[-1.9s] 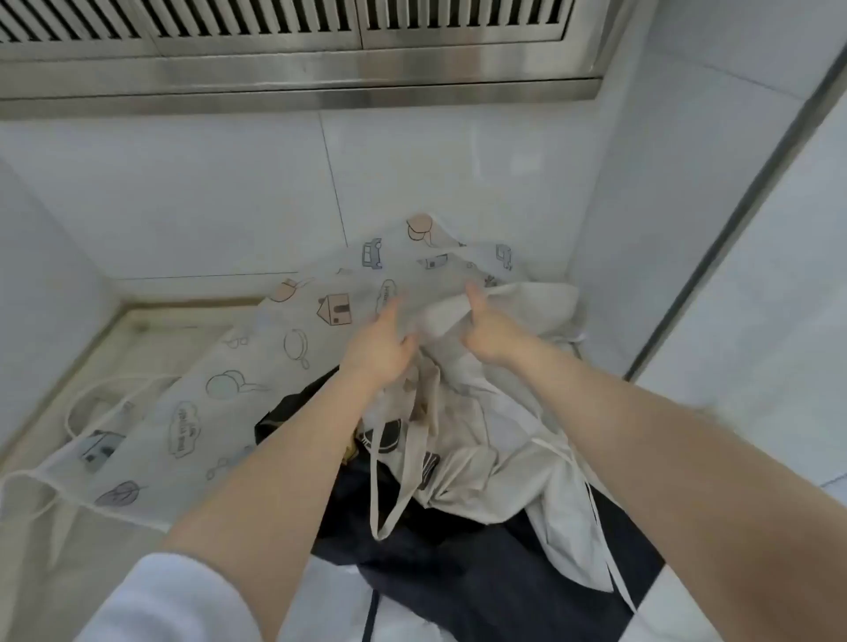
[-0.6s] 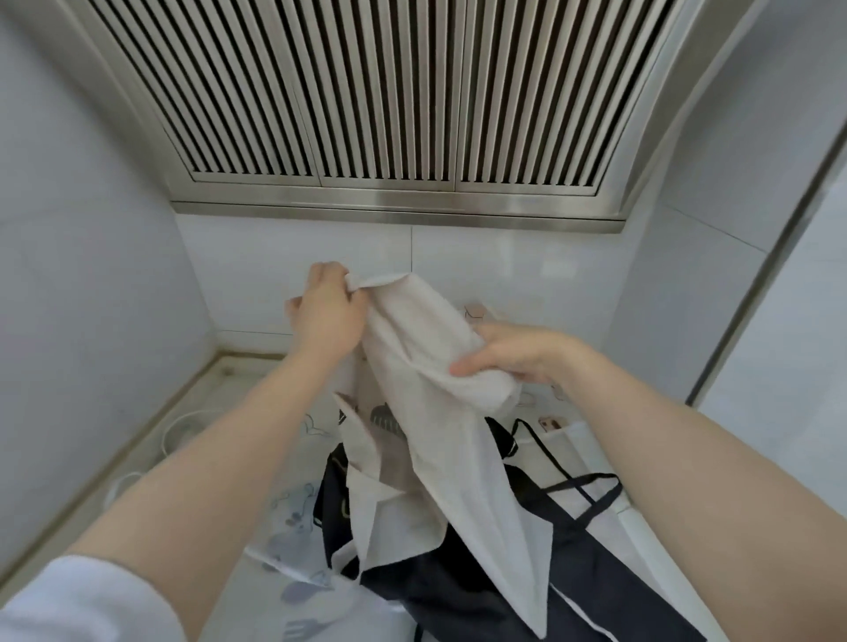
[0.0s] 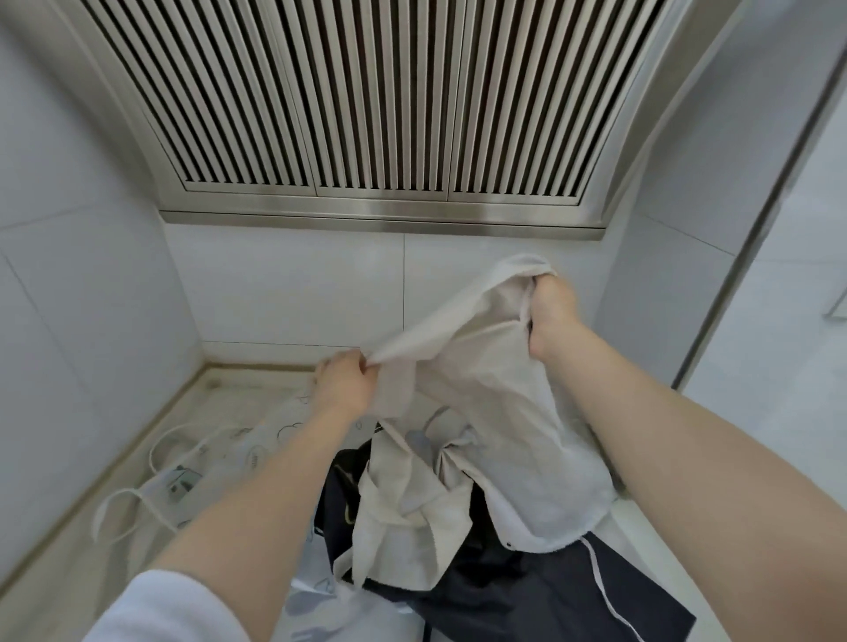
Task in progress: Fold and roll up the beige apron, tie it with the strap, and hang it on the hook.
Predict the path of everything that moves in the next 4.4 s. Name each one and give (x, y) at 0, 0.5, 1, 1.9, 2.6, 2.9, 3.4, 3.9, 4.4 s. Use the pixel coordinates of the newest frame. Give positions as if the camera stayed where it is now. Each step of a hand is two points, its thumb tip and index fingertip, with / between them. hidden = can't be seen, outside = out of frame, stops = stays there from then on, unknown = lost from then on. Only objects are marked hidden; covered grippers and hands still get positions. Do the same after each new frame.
beige apron with utensil print: (483, 417) (468, 439) (463, 448) (419, 420) (465, 404) (459, 415) (451, 426) (451, 436) (441, 445)
left hand: (368, 363)/(363, 374) (402, 296)/(408, 297) (416, 391)/(401, 403) (367, 281)/(369, 296) (422, 383)/(401, 339) (431, 512)/(422, 481) (371, 449)/(362, 449) (443, 470)/(434, 476) (354, 466)/(348, 451)
right hand: (527, 278)/(518, 270) (512, 333)/(519, 293) (487, 318)/(471, 317) (502, 369)/(506, 357) (471, 351)/(454, 332) (454, 454)/(464, 450) (456, 488)/(454, 495) (462, 541)/(464, 526) (520, 491)/(506, 456)

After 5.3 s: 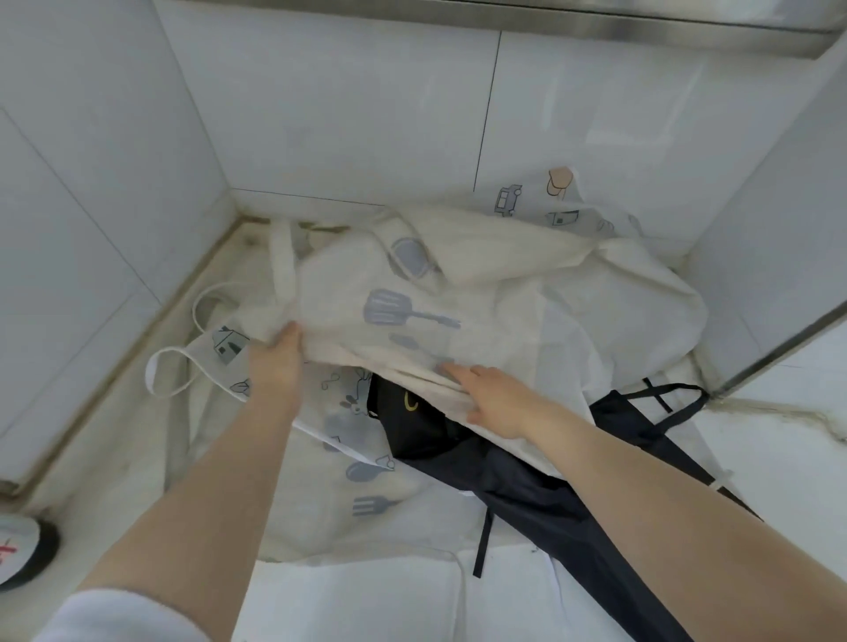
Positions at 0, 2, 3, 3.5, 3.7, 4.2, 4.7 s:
beige apron with utensil print: (463, 318) (474, 309) (467, 383) (459, 392) (467, 393) (475, 410) (498, 416)
black apron with gold print: (543, 496) (605, 395) (512, 287) stops
left hand: (297, 323)/(292, 327) (447, 350)/(451, 339) (455, 461)/(442, 421) (426, 452)/(434, 454) (429, 453)/(434, 437) (450, 468)/(433, 439) (594, 493)/(558, 450)
right hand: (466, 411)/(441, 361) (503, 387)/(509, 368) (565, 454)/(588, 466) (606, 511)/(616, 501) (601, 480)/(608, 483) (711, 547)/(708, 533) (650, 481)/(630, 479)

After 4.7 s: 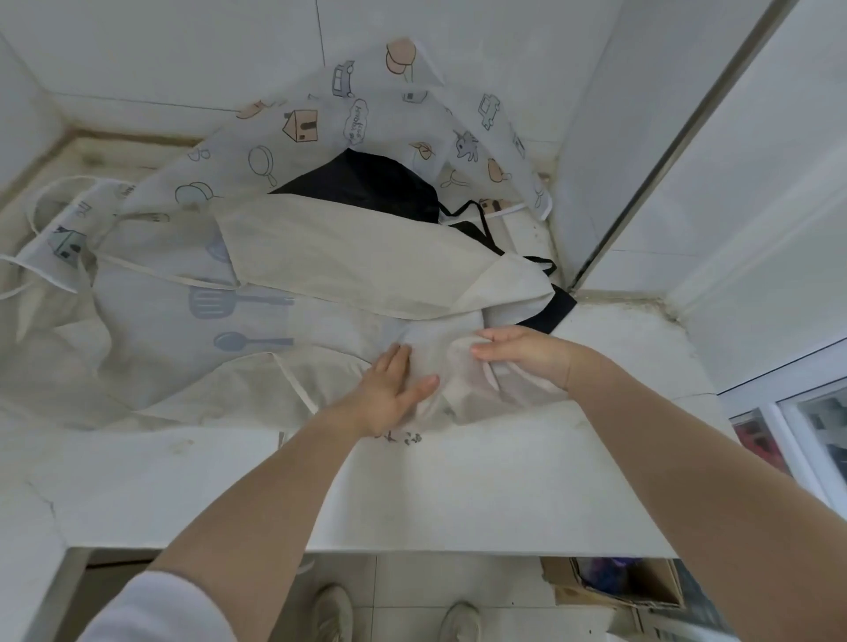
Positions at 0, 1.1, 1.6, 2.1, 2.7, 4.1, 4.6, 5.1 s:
beige apron with utensil print: (331, 311) (308, 338) (305, 345) (318, 331) (324, 339) (300, 341) (308, 331) (301, 335)
left hand: (432, 378)/(412, 347) (360, 392)/(340, 354) (397, 370)/(352, 337) (387, 365)/(347, 342) (412, 371)/(386, 329) (258, 357)/(260, 356) (260, 327)/(246, 321) (258, 312)/(242, 268)
right hand: (461, 353)/(449, 355) (509, 352)/(521, 360) (481, 326)/(483, 330) (536, 248)/(533, 244) (498, 335)/(495, 336) (407, 369)/(414, 352) (373, 313)/(378, 298) (365, 318)/(354, 317)

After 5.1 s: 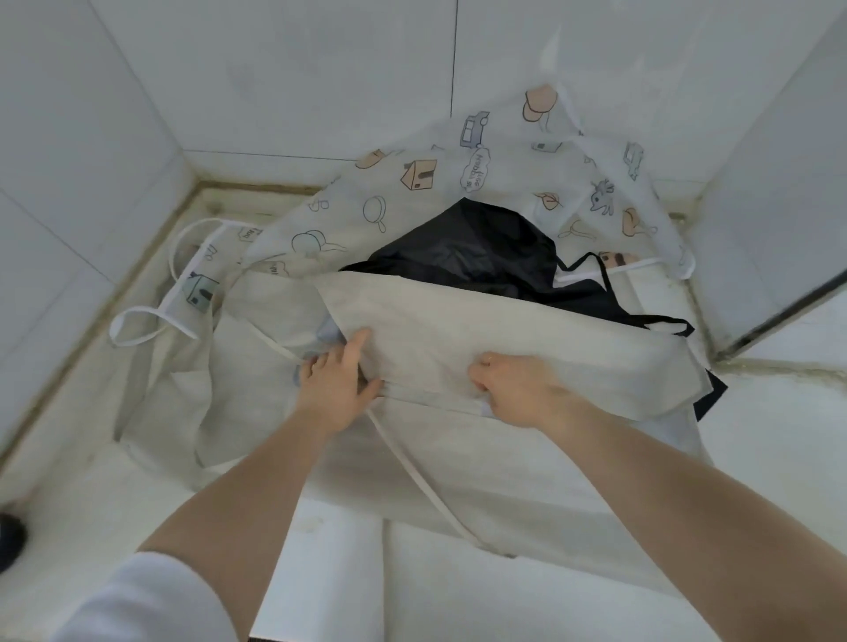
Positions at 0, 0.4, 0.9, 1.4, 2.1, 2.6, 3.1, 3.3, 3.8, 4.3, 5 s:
beige apron with utensil print: (423, 404) (419, 408) (416, 416) (414, 413) (425, 418) (434, 420) (429, 415) (422, 418) (415, 422) (420, 419) (418, 414)
left hand: (378, 375)/(362, 328) (363, 376)/(357, 372) (369, 414)/(358, 389) (366, 416)/(372, 353) (393, 396)/(384, 363) (396, 380)/(383, 379) (391, 408)/(383, 392) (388, 441)/(386, 389) (376, 495)/(369, 460) (404, 524)/(403, 432) (394, 493)/(395, 419)
right hand: (493, 390)/(481, 387) (400, 431)/(417, 399) (429, 432)/(430, 408) (384, 404)/(370, 396) (474, 275)/(463, 282) (481, 278)/(492, 272) (414, 409)/(405, 369) (437, 412)/(431, 359) (390, 513)/(403, 469) (501, 437)/(494, 422) (405, 536)/(410, 457)

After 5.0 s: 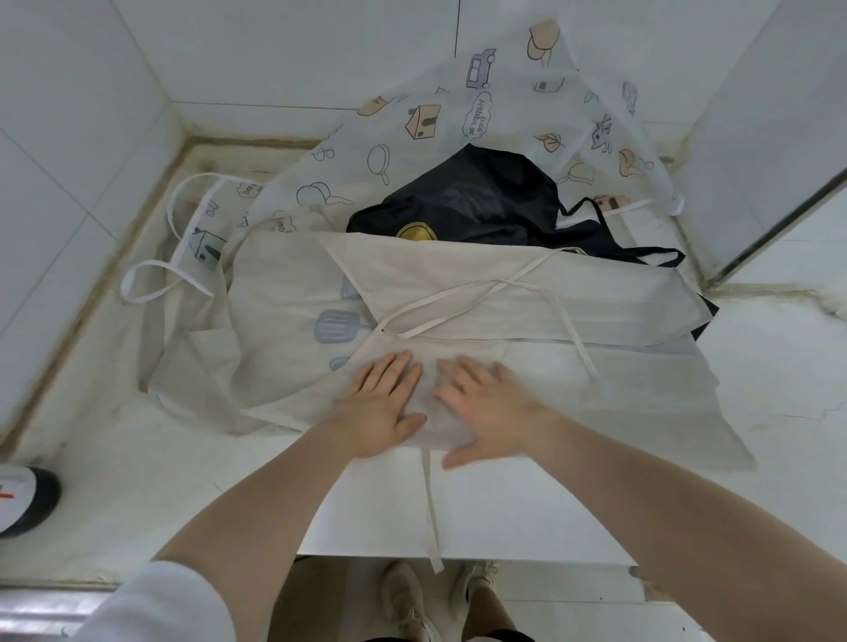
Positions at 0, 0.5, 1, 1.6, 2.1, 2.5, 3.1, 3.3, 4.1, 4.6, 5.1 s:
beige apron with utensil print: (443, 347) (452, 342) (449, 336) (441, 336) (432, 333) (444, 332) (449, 332) (449, 331) (475, 329) (455, 336) (445, 326)
left hand: (430, 417)/(419, 357) (381, 389)/(400, 379) (334, 374)/(345, 368) (371, 350)/(383, 344) (431, 359)/(421, 342) (488, 358)/(485, 350) (568, 378)/(511, 346) (578, 379)/(508, 344) (524, 376)/(520, 361) (460, 356)/(468, 315) (461, 354)/(443, 257)
right hand: (442, 457)/(437, 390) (448, 400)/(451, 383) (455, 355)/(454, 353) (432, 347)/(453, 349) (534, 356)/(538, 358) (577, 352)/(574, 355) (642, 331)/(649, 330) (652, 340)/(685, 333) (611, 308)/(601, 287) (535, 295)/(522, 286) (456, 240)/(449, 178)

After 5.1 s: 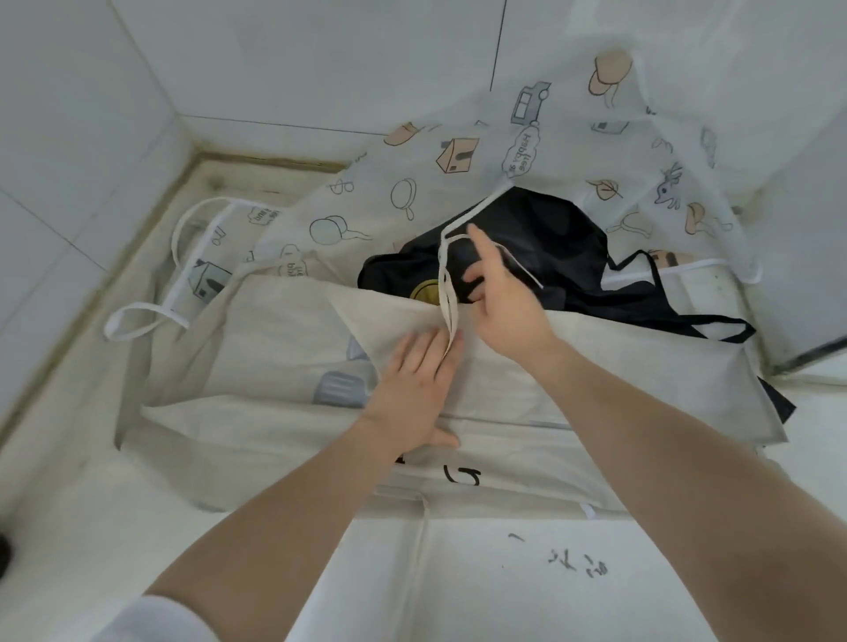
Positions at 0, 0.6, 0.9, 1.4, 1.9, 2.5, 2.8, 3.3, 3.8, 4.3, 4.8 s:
beige apron with utensil print: (450, 404) (451, 404) (459, 425) (449, 435) (449, 432) (453, 436) (450, 429) (448, 426) (449, 429) (449, 422) (470, 427)
left hand: (467, 434)/(455, 324) (417, 426)/(435, 327) (425, 412)/(428, 330) (295, 343)/(314, 322) (291, 384)/(288, 339) (427, 409)/(394, 353) (472, 442)/(444, 373) (454, 413)/(449, 330) (618, 454)/(589, 379) (604, 461)/(573, 417) (628, 442)/(658, 396)
right hand: (473, 301)/(470, 231) (506, 374)/(485, 347) (448, 406)/(447, 347) (445, 422)/(442, 339) (435, 390)/(451, 341) (456, 377)/(461, 331) (498, 413)/(521, 393) (601, 453)/(603, 435) (668, 417)/(646, 412) (714, 431)/(688, 405) (756, 402)/(726, 389)

